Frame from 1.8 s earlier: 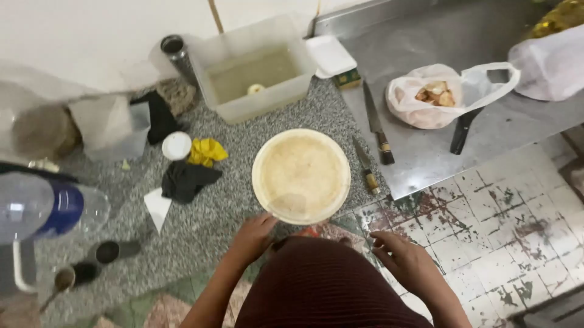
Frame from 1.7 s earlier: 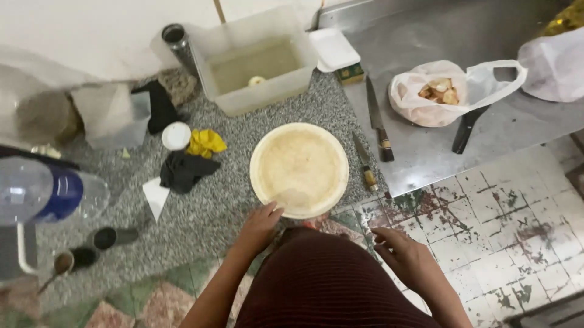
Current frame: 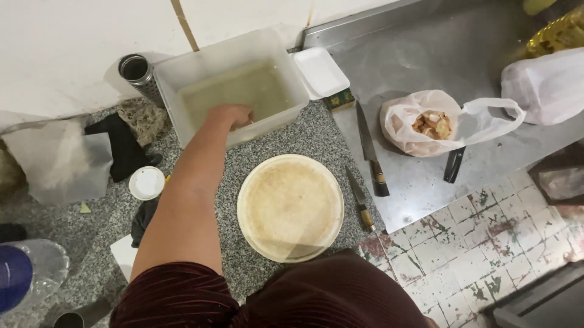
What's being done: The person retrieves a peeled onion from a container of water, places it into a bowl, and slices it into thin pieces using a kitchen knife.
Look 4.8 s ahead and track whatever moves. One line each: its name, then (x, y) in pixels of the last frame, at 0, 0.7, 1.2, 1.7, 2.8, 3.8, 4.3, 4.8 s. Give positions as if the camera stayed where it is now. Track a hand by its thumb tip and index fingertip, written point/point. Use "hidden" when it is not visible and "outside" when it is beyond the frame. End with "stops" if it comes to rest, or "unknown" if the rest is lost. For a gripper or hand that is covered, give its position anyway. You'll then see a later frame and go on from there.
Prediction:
peeled white onion: hidden (244, 106) (280, 165) (301, 212) (296, 214) (287, 215) (299, 207) (305, 227)
small kitchen knife: (360, 200) (360, 200) (360, 200) (367, 197) (317, 215) (325, 225) (358, 232) (347, 234)
left hand: (248, 123)/(252, 118) (247, 120)/(245, 93) (282, 180)/(281, 150) (304, 222)/(291, 202) (300, 222)/(302, 209) (294, 232)/(290, 209) (266, 204)/(259, 191) (298, 238)/(301, 229)

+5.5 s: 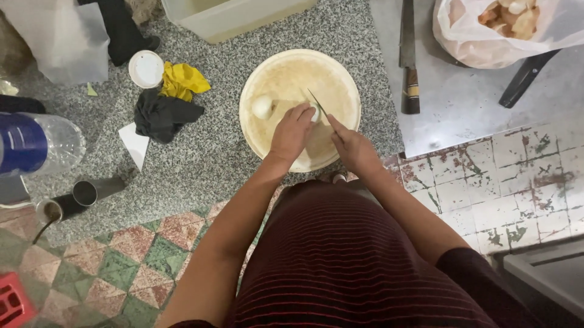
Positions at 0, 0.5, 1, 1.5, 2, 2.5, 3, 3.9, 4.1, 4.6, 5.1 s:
small kitchen knife: (324, 112) (327, 120) (329, 127) (330, 126) (328, 125) (327, 126) (325, 129) (323, 122) stops
left hand: (314, 124)/(314, 109) (314, 123)/(314, 109) (315, 123)/(315, 109) (318, 122)/(317, 111) (319, 125)/(316, 116) (319, 126)/(315, 117) (319, 127)/(315, 115) (318, 125)/(314, 120) stops
right hand: (334, 138)/(330, 116) (337, 144)/(333, 121) (335, 150)/(331, 126) (336, 150)/(332, 127) (335, 151)/(331, 126) (335, 153)/(332, 127) (332, 152)/(328, 127) (332, 151)/(329, 125) (328, 148)/(325, 123) (327, 150)/(325, 123) (332, 155)/(328, 129)

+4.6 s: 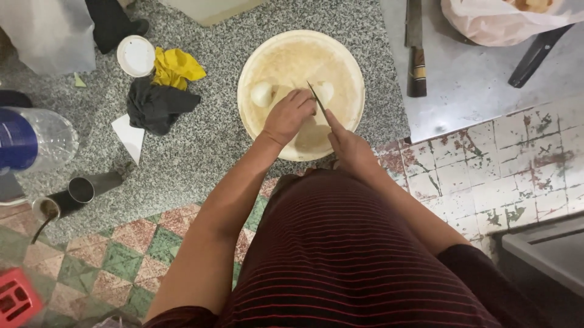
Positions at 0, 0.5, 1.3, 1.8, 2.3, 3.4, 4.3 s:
small kitchen knife: (322, 107) (325, 110) (321, 110) (323, 116) (322, 118) (319, 113) (329, 107)

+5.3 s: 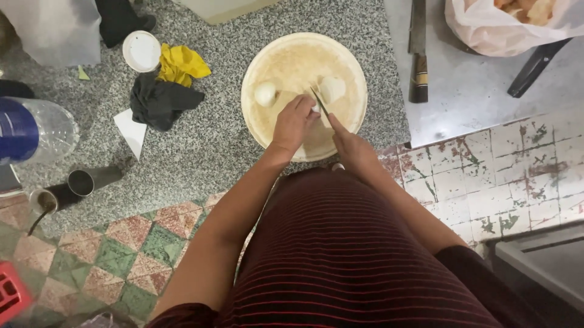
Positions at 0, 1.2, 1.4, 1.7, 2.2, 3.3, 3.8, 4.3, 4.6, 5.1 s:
small kitchen knife: (326, 112) (328, 116) (325, 115) (326, 117) (327, 121) (323, 118) (323, 119) (320, 116) (323, 125) (323, 119)
right hand: (333, 140)/(328, 114) (336, 149)/(331, 130) (332, 142)/(328, 116) (334, 148)/(330, 120) (336, 150)/(332, 124) (330, 145)/(326, 120) (331, 148)/(328, 121) (328, 142)/(324, 116) (332, 152)/(328, 126) (332, 148)/(328, 122)

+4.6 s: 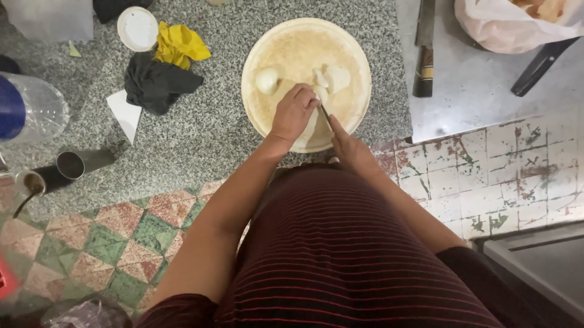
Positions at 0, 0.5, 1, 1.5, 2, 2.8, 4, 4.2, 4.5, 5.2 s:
small kitchen knife: (326, 114) (326, 108) (328, 115) (328, 112) (327, 110) (317, 95) (327, 118) (327, 116) stops
left hand: (322, 100)/(314, 98) (320, 101)/(314, 99) (321, 101)/(313, 99) (320, 101)/(313, 97) (318, 101)/(313, 96) (319, 100)/(313, 95) (310, 111)/(306, 109) stops
right hand: (334, 142)/(331, 115) (334, 139)/(331, 112) (334, 141)/(332, 114) (336, 143)/(333, 116) (338, 143)/(335, 116) (327, 125)/(323, 99) (352, 139)/(338, 119) (349, 137)/(336, 118) (343, 133)/(329, 115) (342, 135)/(330, 118)

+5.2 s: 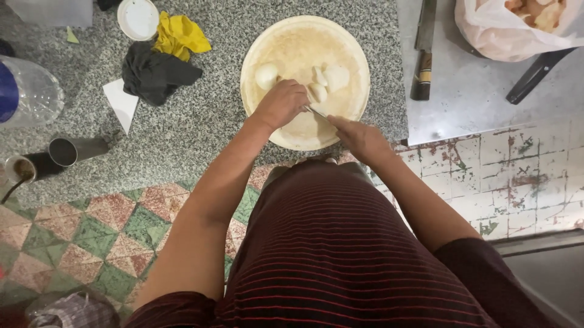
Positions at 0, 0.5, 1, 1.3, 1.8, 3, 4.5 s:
peeled white onion: (315, 94) (332, 85) (324, 86) (326, 75) (325, 68) (307, 68) (305, 68)
small kitchen knife: (319, 115) (343, 111) (390, 128) (396, 126) (368, 86) (357, 103) (369, 104)
left hand: (310, 111)/(305, 108) (330, 82)/(345, 72) (322, 88)/(318, 88) (322, 74)/(318, 72) (323, 95)/(325, 76) (306, 84)/(304, 77) (301, 85)/(300, 80)
right hand: (338, 135)/(328, 118) (365, 135)/(357, 117) (403, 150)/(398, 132) (411, 147)/(406, 128) (387, 114)/(377, 91) (380, 126)/(369, 105) (386, 125)/(377, 107)

